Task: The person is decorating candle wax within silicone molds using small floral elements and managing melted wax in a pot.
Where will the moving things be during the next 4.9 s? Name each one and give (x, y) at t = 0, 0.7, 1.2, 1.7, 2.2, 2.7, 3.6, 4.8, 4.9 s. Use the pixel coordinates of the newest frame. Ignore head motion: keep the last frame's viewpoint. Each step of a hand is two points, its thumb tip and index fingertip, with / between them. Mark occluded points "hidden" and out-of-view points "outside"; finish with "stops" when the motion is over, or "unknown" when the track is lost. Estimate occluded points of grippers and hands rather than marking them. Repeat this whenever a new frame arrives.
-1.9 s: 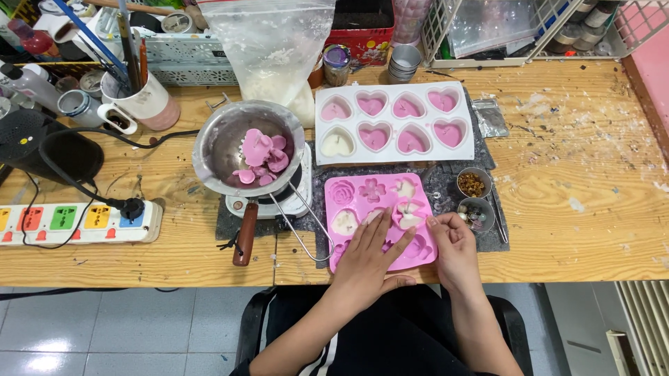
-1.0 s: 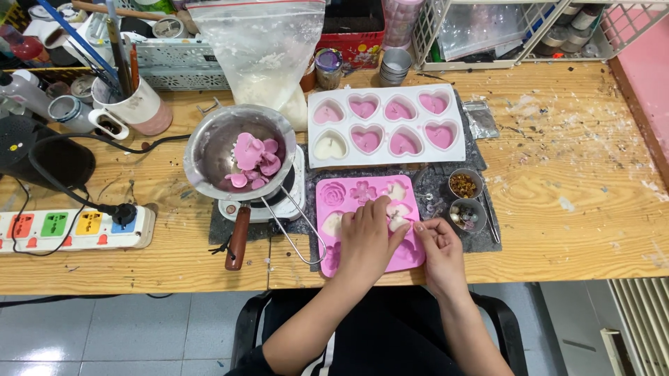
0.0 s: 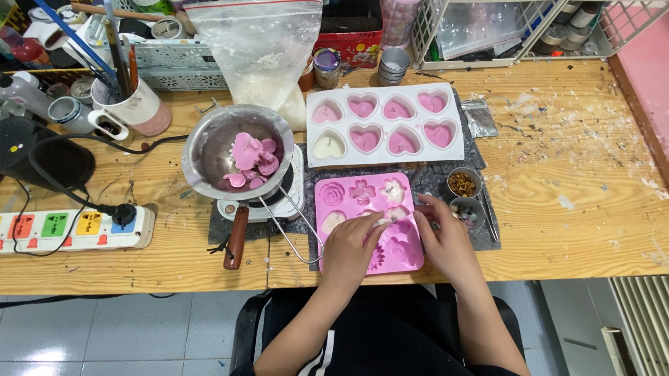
small white wax piece: (396, 213) (396, 213) (397, 216) (395, 217) (398, 213) (400, 218) (390, 219) (258, 179) (258, 179)
left hand: (385, 229)/(380, 214) (382, 234)/(379, 209) (381, 233)/(375, 224) (375, 224)/(365, 219) (373, 220)/(367, 219) (383, 233)/(377, 225) (381, 237)/(380, 217) (387, 234)/(372, 196) (387, 230)/(369, 191)
right hand: (417, 216)/(421, 197) (410, 212)/(418, 200) (414, 213)/(411, 203) (409, 218)/(409, 211) (411, 212)/(411, 208) (415, 216)/(409, 208) (396, 227)/(401, 214) (368, 177)/(357, 154) (398, 188)/(394, 172)

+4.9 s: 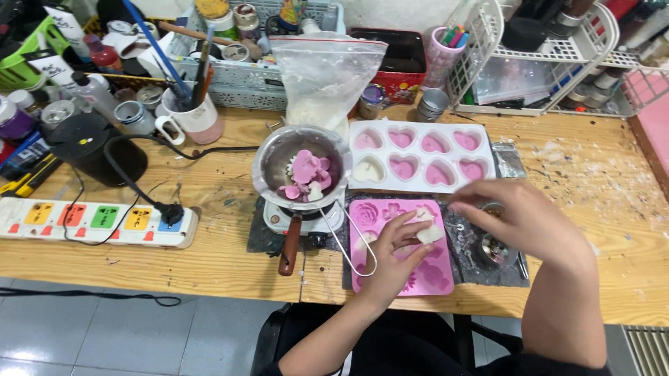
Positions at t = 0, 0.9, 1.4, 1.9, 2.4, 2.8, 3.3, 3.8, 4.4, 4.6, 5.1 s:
steel melting bowl with wire handle: (301, 167) (301, 167) (301, 167) (301, 167) (301, 167) (299, 165) (302, 168) (304, 165) (331, 142) (330, 144) (300, 162)
small black saucepan with wooden handle: (298, 214) (298, 214) (298, 214) (298, 214) (298, 214) (298, 214) (299, 212) (298, 210) (296, 197) (297, 197) (295, 208)
larger white wax piece: (429, 233) (434, 243) (438, 258) (350, 314) (311, 246) (279, 189) (279, 189) hidden hidden hidden hidden
left hand: (432, 250)/(416, 212) (428, 237)/(432, 253) (433, 251)/(438, 263) (347, 322)/(343, 325) (281, 181)/(270, 154) (260, 251)/(250, 244) (294, 259)/(289, 276) (290, 259)/(286, 275) (286, 258)/(292, 277) (286, 258)/(295, 275) (284, 250)/(294, 271)
right hand: (452, 211)/(448, 195) (451, 237)/(438, 239) (440, 202)/(439, 193) (348, 178)/(340, 166) (370, 223)/(372, 224) (358, 240)/(353, 260) (370, 233)/(357, 252) (384, 218)/(368, 236) (410, 205)/(389, 222) (408, 206)/(389, 224) (378, 216)/(361, 233)

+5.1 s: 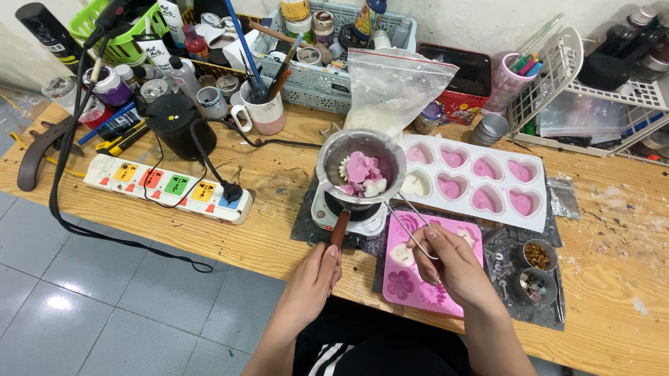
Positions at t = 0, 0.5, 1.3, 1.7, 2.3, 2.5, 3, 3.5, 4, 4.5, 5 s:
left hand: (334, 247)/(339, 268) (330, 244)/(333, 265) (335, 249)/(336, 271) (340, 248)/(341, 269) (345, 251)/(342, 274) (349, 251)/(350, 272) (354, 251)/(361, 270) (353, 253)/(364, 268) (343, 258)/(367, 279) (374, 264)/(397, 263) (373, 241)/(389, 257)
right hand: (431, 231)/(410, 245) (429, 233)/(408, 245) (428, 235)/(407, 248) (427, 231)/(406, 244) (435, 235)/(411, 247) (429, 237)/(405, 248) (408, 252)/(387, 262) (384, 267)/(370, 282) (392, 292)/(375, 310) (505, 278)/(498, 272) (490, 287)/(501, 289)

